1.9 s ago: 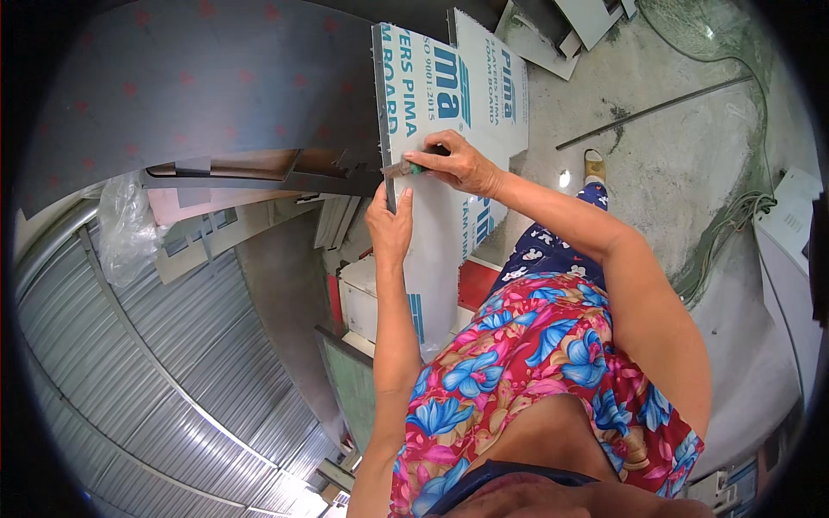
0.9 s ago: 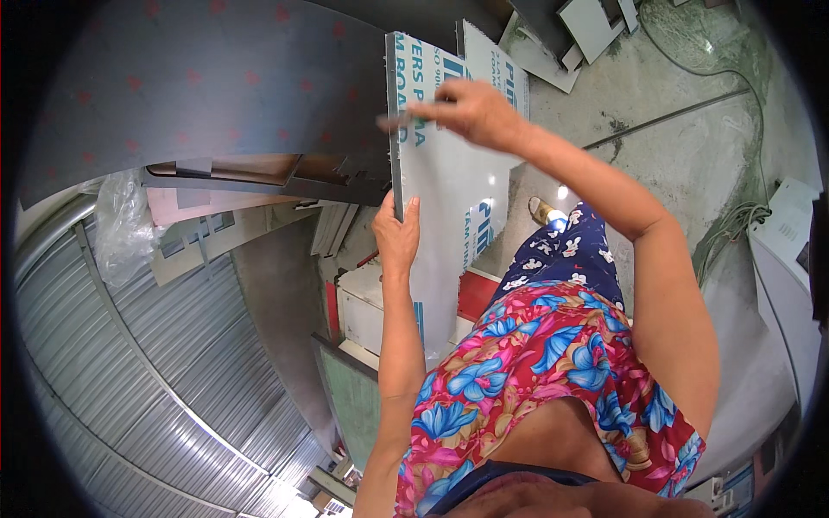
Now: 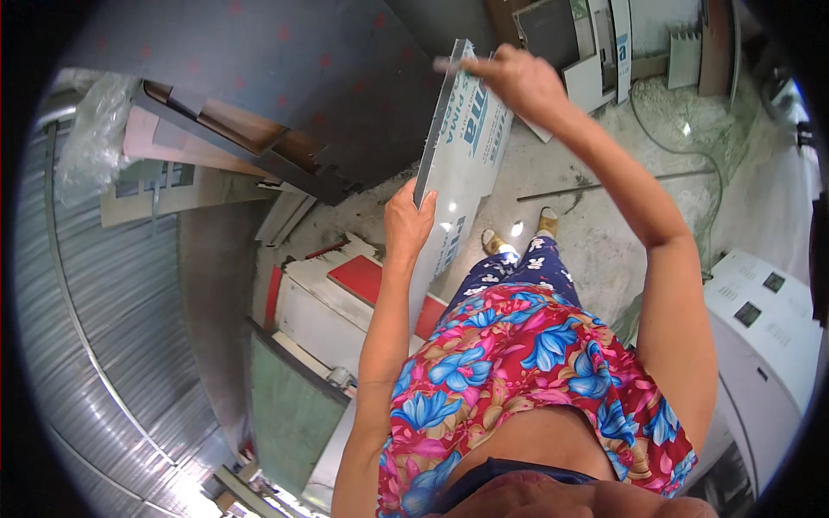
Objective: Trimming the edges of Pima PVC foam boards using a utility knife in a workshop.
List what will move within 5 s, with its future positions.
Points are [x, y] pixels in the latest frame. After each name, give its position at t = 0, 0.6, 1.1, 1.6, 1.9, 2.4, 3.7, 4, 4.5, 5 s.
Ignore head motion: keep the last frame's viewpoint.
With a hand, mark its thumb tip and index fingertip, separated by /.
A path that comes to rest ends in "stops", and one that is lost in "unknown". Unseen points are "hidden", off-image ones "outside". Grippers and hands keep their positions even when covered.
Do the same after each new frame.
white notched Pima foam board: [453, 175] [382, 251] [377, 260] [391, 240] [409, 221] [479, 156] [538, 63] [514, 48] [500, 52] [490, 48]
green and black utility knife: [468, 66] [374, 230] [377, 172] [393, 196] [406, 149] outside [508, 16] outside [492, 6] outside
left hand: [432, 193]/[423, 183] [367, 270]/[356, 260] [367, 276]/[358, 265] [373, 264]/[362, 253] [382, 259]/[373, 247] [437, 220]/[426, 216] [487, 22]/[472, 24] [472, 13]/[461, 27] [464, 22]/[454, 37] [459, 17]/[447, 32]
right hand: [490, 89]/[464, 66] [391, 223]/[371, 214] [385, 185]/[367, 172] [414, 190]/[387, 175] [426, 155]/[404, 142] [499, 10]/outside [517, 31]/[506, 6] [495, 13]/outside [489, 14]/outside [484, 5]/outside

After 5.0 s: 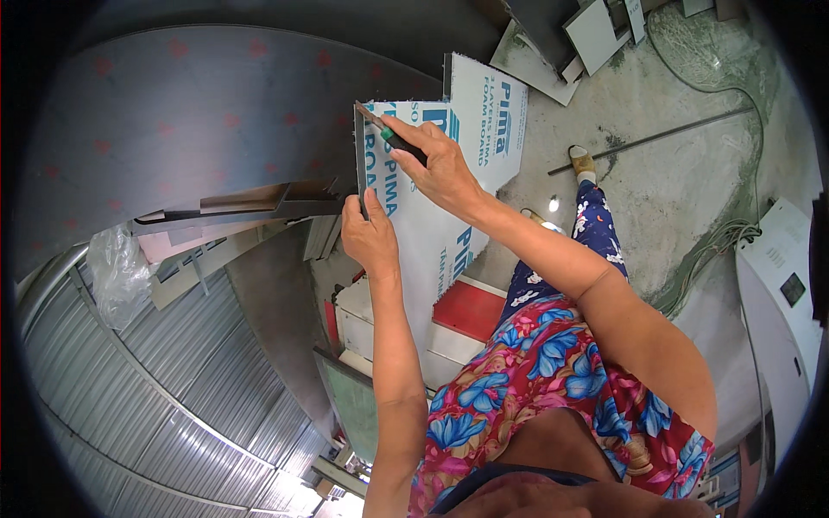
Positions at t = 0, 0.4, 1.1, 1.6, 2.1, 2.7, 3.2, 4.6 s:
white notched Pima foam board: [430, 214] [451, 203] [475, 201] [493, 217] [500, 238] [516, 254] [526, 262] [514, 272]
green and black utility knife: [390, 135] [424, 111] [447, 113] [474, 138] [484, 157] [529, 155] [540, 153] [504, 178]
left hand: [370, 189]/[368, 206] [394, 177]/[386, 194] [419, 176]/[409, 193] [446, 192]/[433, 210] [452, 212]/[440, 226] [467, 232]/[452, 247] [474, 242]/[457, 256] [468, 246]/[451, 262]
right hand: [394, 156]/[387, 120] [427, 135]/[423, 96] [445, 136]/[448, 94] [465, 161]/[476, 119] [480, 179]/[489, 137] [535, 169]/[525, 131] [558, 162]/[528, 139] [500, 212]/[495, 164]

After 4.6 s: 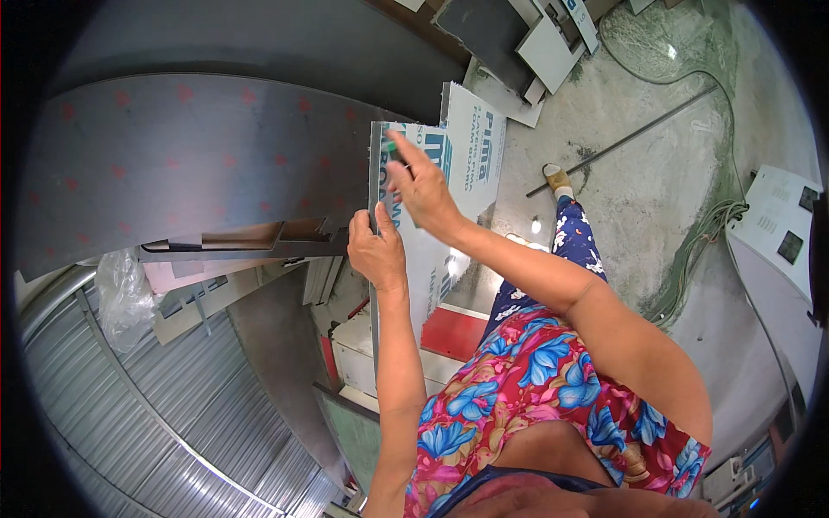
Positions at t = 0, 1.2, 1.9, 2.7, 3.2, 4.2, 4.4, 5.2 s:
white notched Pima foam board: [425, 227] [421, 233] [427, 235] [453, 227] [448, 214] [438, 188] [425, 177] [411, 148]
green and black utility knife: [391, 148] [406, 112] [408, 119] [466, 163] [454, 138] [472, 114] [459, 109] [472, 28]
left hand: [379, 205]/[374, 224] [374, 211]/[369, 228] [381, 210]/[374, 229] [406, 180]/[394, 189] unknown
right hand: [391, 170]/[385, 141] [386, 115]/[390, 121] [374, 130]/[382, 126] [453, 167]/[467, 143] [454, 153]/[452, 119] [470, 119]/[453, 108] [464, 114]/[444, 105] [463, 47]/[452, 38]

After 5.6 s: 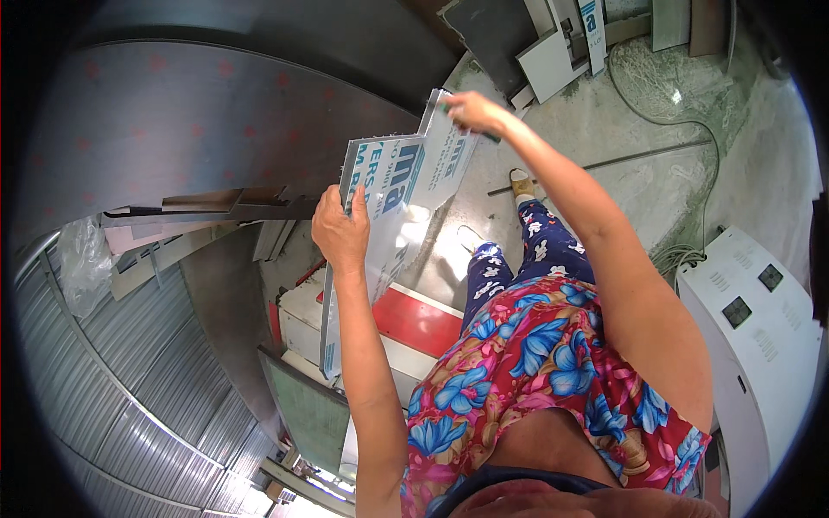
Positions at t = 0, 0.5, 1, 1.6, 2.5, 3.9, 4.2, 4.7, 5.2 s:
white notched Pima foam board: [391, 220] [402, 204] [439, 192] [440, 181] [443, 186] stops
green and black utility knife: [461, 117] [476, 114] [489, 96] [479, 95] [474, 117] [472, 120] [476, 115] stops
left hand: [360, 186]/[345, 197] [372, 174]/[356, 186] [397, 166]/[386, 173] [401, 158]/[389, 165] [404, 163]/[392, 169] stops
right hand: [454, 111]/[441, 100] [473, 113]/[465, 101] [486, 102]/[481, 91] [477, 100]/[472, 90] [470, 119]/[463, 111] [469, 120]/[462, 111] [473, 115]/[467, 106] stops

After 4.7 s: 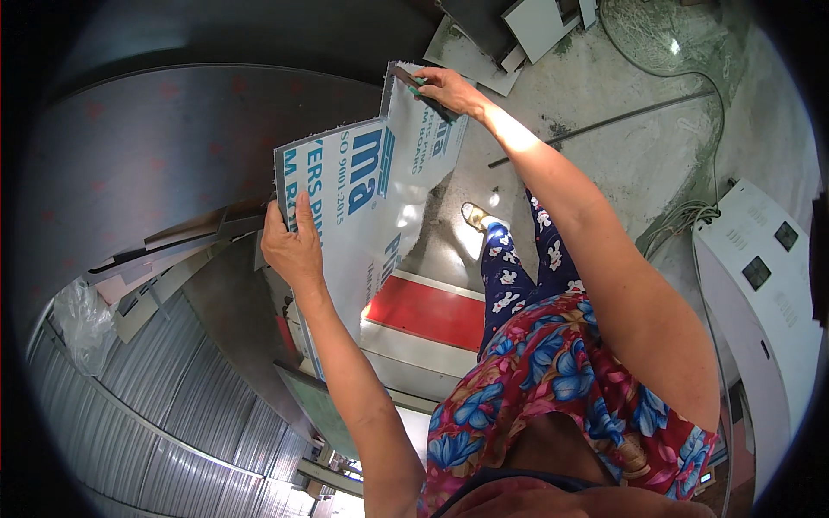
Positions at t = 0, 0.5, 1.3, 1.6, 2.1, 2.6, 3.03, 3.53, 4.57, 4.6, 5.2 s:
white notched Pima foam board: [367, 208] [366, 210] [368, 213] [365, 218] [370, 220] [372, 224] [374, 225] [378, 228] stops
green and black utility knife: [424, 91] [420, 84] [419, 89] [417, 87] [419, 95] [416, 107] [420, 131] [424, 117] [421, 125] [420, 125] [420, 142]
left hand: [303, 191]/[296, 201] [302, 193]/[296, 203] [303, 196]/[298, 206] [299, 201]/[295, 211] [306, 200]/[298, 206] [309, 201]/[303, 213] [309, 202]/[304, 214] [313, 204]/[307, 215] stops
right hand: [418, 89]/[409, 79] [415, 88]/[405, 77] [415, 92]/[404, 82] [412, 96]/[402, 85] [415, 98]/[405, 87] [414, 109]/[405, 98] [417, 128]/[405, 118] [418, 124]/[408, 112] [414, 127]/[406, 117] [414, 129]/[406, 118] [413, 141]/[403, 130]

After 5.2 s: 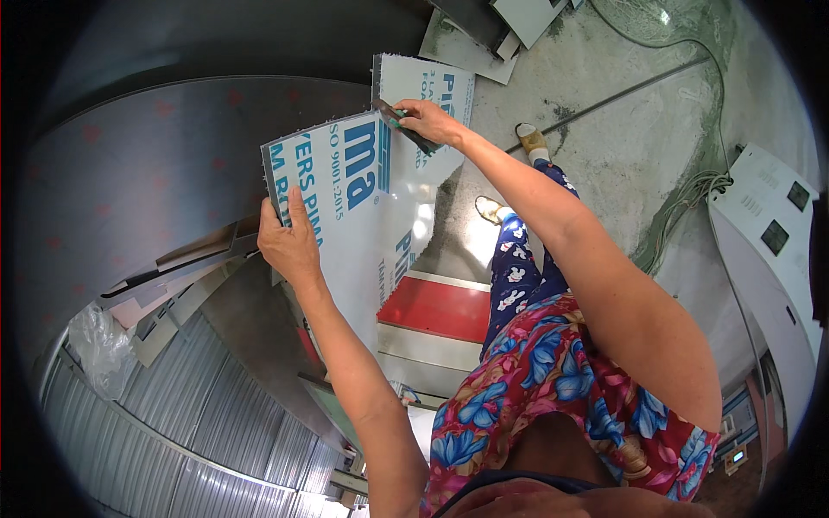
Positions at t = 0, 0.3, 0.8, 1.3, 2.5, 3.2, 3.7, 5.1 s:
white notched Pima foam board: [365, 206] [365, 203] [362, 206] [355, 208] [354, 215] [359, 217] [354, 224] [313, 217]
green and black utility knife: [405, 123] [405, 114] [405, 116] [401, 129] [394, 133] [399, 140] [404, 125] [385, 69]
left hand: [294, 185]/[290, 198] [295, 182]/[292, 194] [291, 184]/[289, 194] [285, 187]/[282, 201] [283, 190]/[282, 204] [288, 190]/[287, 203] [283, 199]/[281, 208] [258, 198]/[257, 209]
right hand: [398, 122]/[387, 114] [400, 116]/[389, 106] [399, 119]/[389, 108] [392, 125]/[383, 119] [391, 143]/[378, 117] [392, 153]/[382, 120] [406, 137]/[388, 113] [389, 75]/[375, 57]

